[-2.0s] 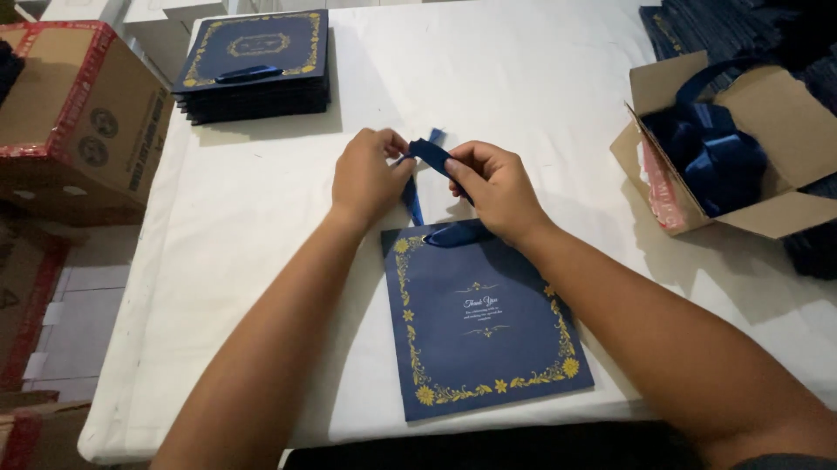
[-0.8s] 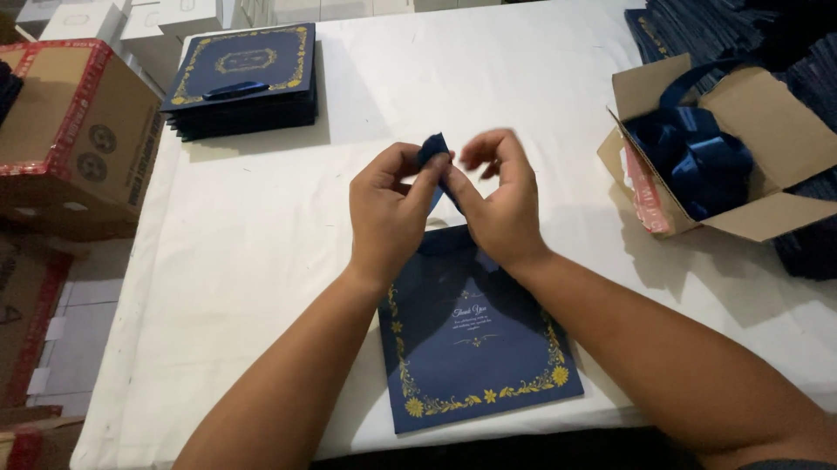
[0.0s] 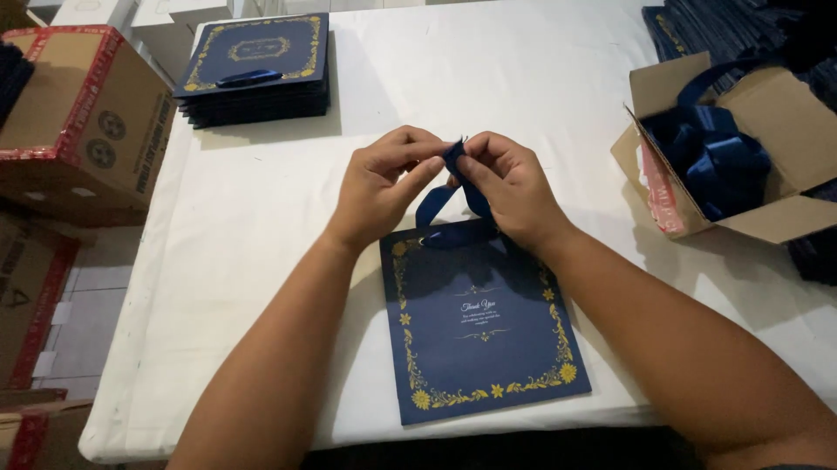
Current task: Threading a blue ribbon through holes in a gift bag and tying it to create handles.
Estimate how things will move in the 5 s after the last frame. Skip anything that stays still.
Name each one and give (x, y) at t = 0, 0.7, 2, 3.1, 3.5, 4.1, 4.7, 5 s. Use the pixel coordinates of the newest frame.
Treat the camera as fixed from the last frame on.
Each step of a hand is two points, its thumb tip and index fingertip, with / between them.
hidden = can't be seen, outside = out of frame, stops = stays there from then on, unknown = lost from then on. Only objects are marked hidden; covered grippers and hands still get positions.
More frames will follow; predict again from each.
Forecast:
navy gift bag with gold border: (481, 319) (481, 319) (481, 319) (454, 275) (467, 269) (448, 298) (445, 291) (445, 291)
blue satin ribbon: (455, 176) (446, 188) (423, 165) (448, 165) (457, 166) (426, 183) (440, 187) (438, 189)
left hand: (445, 158)/(455, 146) (449, 171)/(457, 161) (384, 113)/(406, 113) (432, 151)/(419, 79) (443, 154)/(420, 88) (422, 194)/(427, 92) (430, 191)/(421, 102) (427, 192)/(421, 111)
right hand: (457, 157)/(453, 164) (447, 171)/(451, 179) (443, 192)/(440, 175) (427, 148)/(442, 158) (432, 145)/(464, 172) (433, 189)/(435, 190) (445, 191)/(451, 196) (447, 194)/(450, 193)

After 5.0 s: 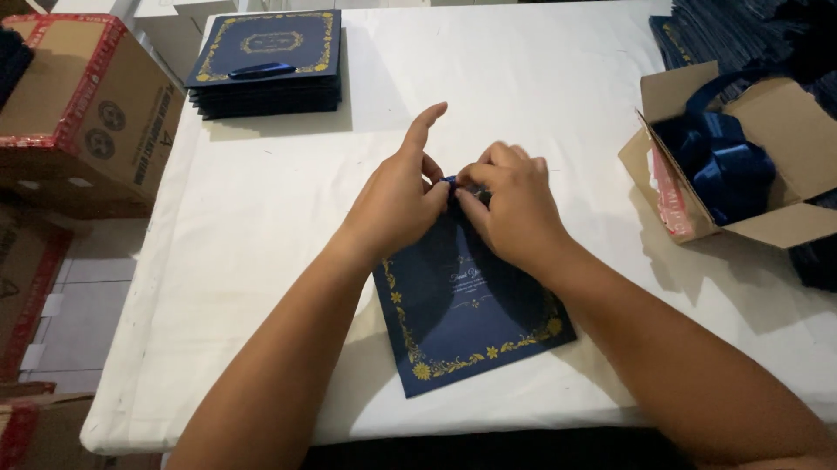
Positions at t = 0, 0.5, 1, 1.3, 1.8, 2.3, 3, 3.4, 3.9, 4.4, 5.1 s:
blue satin ribbon: (452, 187) (454, 183) (457, 178) (459, 177) (456, 176) (448, 184) (454, 174) (468, 177) (463, 179) stops
left hand: (442, 189)/(439, 108) (445, 188)/(437, 105) (447, 184)/(445, 97) (448, 183)/(445, 96) (445, 179)/(453, 90) (424, 146)/(406, 81) (410, 134)/(397, 102) (456, 176)/(463, 153) (444, 164)/(454, 160) (440, 173)/(450, 162) (441, 173)/(449, 168)
right hand: (461, 192)/(463, 191) (471, 189)/(455, 187) (459, 190)/(456, 183) (461, 186)/(462, 187) (454, 183)/(450, 152) (457, 175)/(454, 174) (470, 161)/(466, 165) (474, 163)/(475, 167) (465, 170)/(471, 165) (470, 177)/(472, 151) (471, 171)/(466, 169)

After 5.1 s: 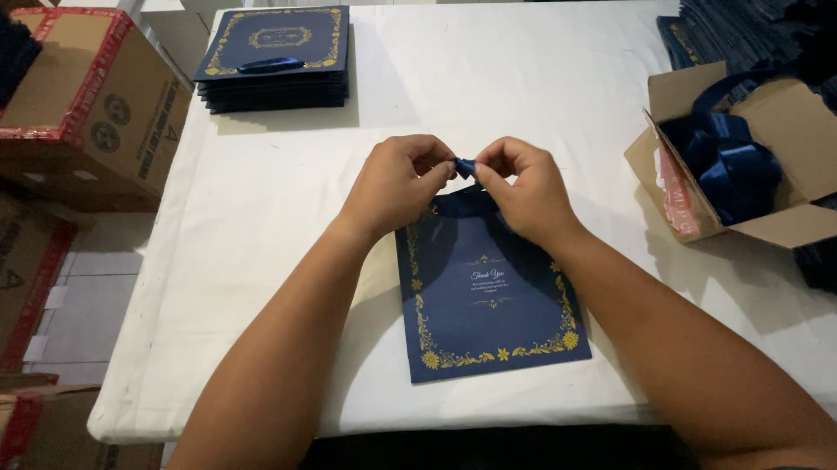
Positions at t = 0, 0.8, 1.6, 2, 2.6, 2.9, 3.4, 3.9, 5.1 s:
blue satin ribbon: (464, 172) (459, 167) (471, 177) (486, 170) (483, 170) (476, 168) (476, 165) (494, 177) (492, 177)
left hand: (448, 170)/(457, 165) (449, 165)/(452, 163) (446, 160)/(457, 130) (495, 174)/(491, 162) (479, 175)/(479, 168) (476, 175)/(473, 155) (465, 168)/(471, 180) (473, 180)/(482, 183) (474, 182)/(481, 190)
right hand: (478, 168)/(473, 166) (473, 164)/(466, 167) (469, 164)/(470, 161) (486, 156)/(488, 151) (490, 148)/(489, 151) (477, 162)/(482, 161) (468, 178)/(482, 123) (483, 175)/(485, 169) (494, 171)/(493, 163)

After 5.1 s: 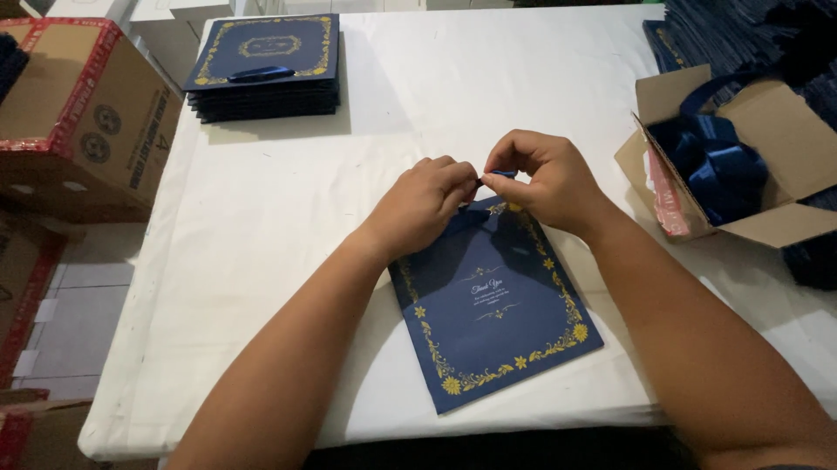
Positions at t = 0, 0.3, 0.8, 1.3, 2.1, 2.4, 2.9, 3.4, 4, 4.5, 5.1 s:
navy gift bag with gold border: (489, 298) (489, 298) (489, 298) (489, 298) (489, 298) (489, 298) (489, 298) (489, 298) (512, 293) (602, 323) (600, 346)
blue satin ribbon: (484, 183) (481, 185) (474, 178) (478, 177) (481, 189) (482, 179) (483, 192) (487, 186) (530, 160) (625, 270) (651, 276)
left hand: (466, 188)/(473, 195) (465, 188)/(480, 187) (473, 172)/(476, 172) (474, 168)/(478, 172) (477, 184)/(479, 188) (475, 182)/(478, 185) (477, 190)/(482, 191) (483, 186)/(482, 191) (462, 211)/(449, 216) (509, 399)/(520, 395) (495, 433)/(530, 424)
right hand: (485, 177)/(484, 169) (490, 180)/(489, 172) (489, 158)/(490, 153) (496, 161)/(490, 158) (481, 182)/(479, 154) (479, 188)/(479, 171) (486, 191)/(490, 188) (503, 180)/(502, 176) (587, 93)/(591, 91) (792, 183)/(794, 100) (682, 236)/(704, 160)

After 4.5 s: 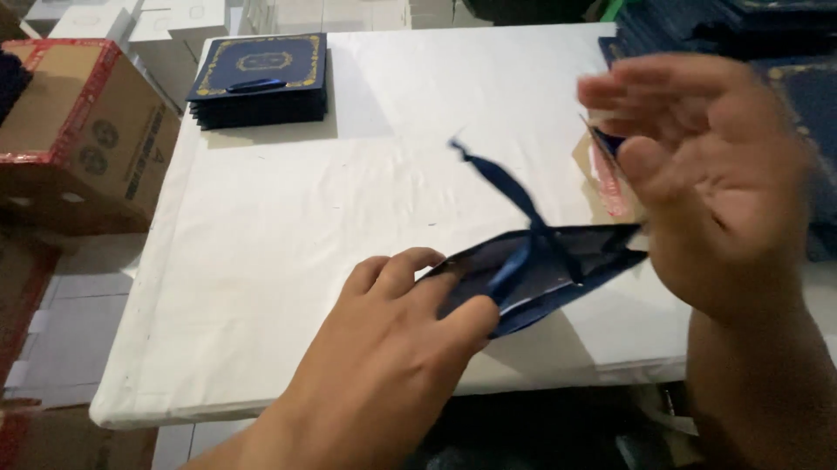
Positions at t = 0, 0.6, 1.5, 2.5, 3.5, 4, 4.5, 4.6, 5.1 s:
navy gift bag with gold border: (536, 278) (536, 298) (498, 283) (477, 201) (436, 246) stops
blue satin ribbon: (527, 215) (551, 223) (471, 299) (471, 299) hidden hidden hidden hidden hidden
blue satin ribbon: hidden hidden hidden hidden (653, 88) (733, 12) (510, 103) (437, 218) (524, 214)
left hand: (454, 334)/(462, 330) (445, 367)/(473, 357) (463, 345)/(460, 336) (393, 177)/(393, 182) (459, 246)/(456, 175) (450, 238)/(451, 177) (452, 247)/(427, 162) (415, 241)/(438, 148) (396, 164)/(377, 199)
right hand: (624, 139)/(624, 82) (576, 193)/(578, 130) (547, 363)/(496, 302) (547, 247)/(545, 227) (664, 118)/(660, 121) outside (511, 139)/(508, 146) (451, 234)/(456, 227) (652, 236)/(650, 247)

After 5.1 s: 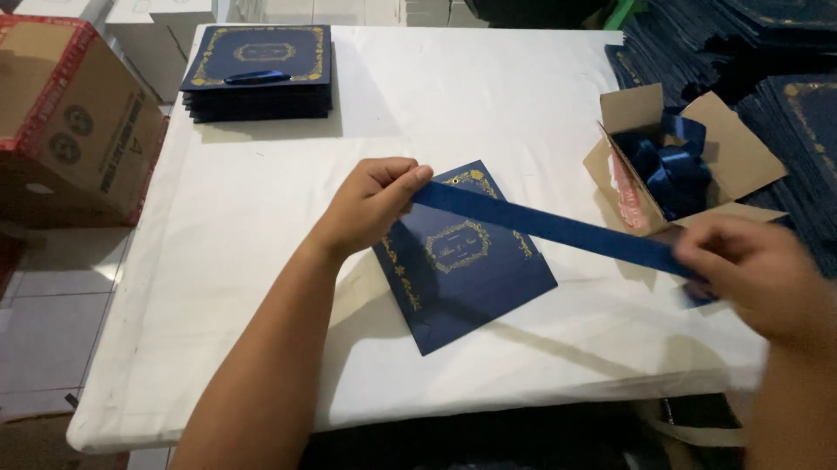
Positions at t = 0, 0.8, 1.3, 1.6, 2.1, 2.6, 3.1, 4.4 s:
blue satin ribbon: (556, 227) (647, 302) (662, 287) (645, 273) (639, 268) (650, 271) stops
left hand: (428, 171)/(407, 207) (501, 235)/(472, 247) (480, 214)/(479, 218) (481, 195)/(484, 205) (495, 223)/(500, 218) (486, 209)/(488, 209) (471, 191)/(481, 183) (483, 213)/(487, 199)
right hand: (680, 253)/(678, 264) (507, 254)/(514, 191) (482, 205)/(485, 182) (496, 208)/(502, 199) (500, 207)/(511, 202) (494, 208)/(495, 198) (501, 193)/(497, 202) (498, 205)/(488, 211)

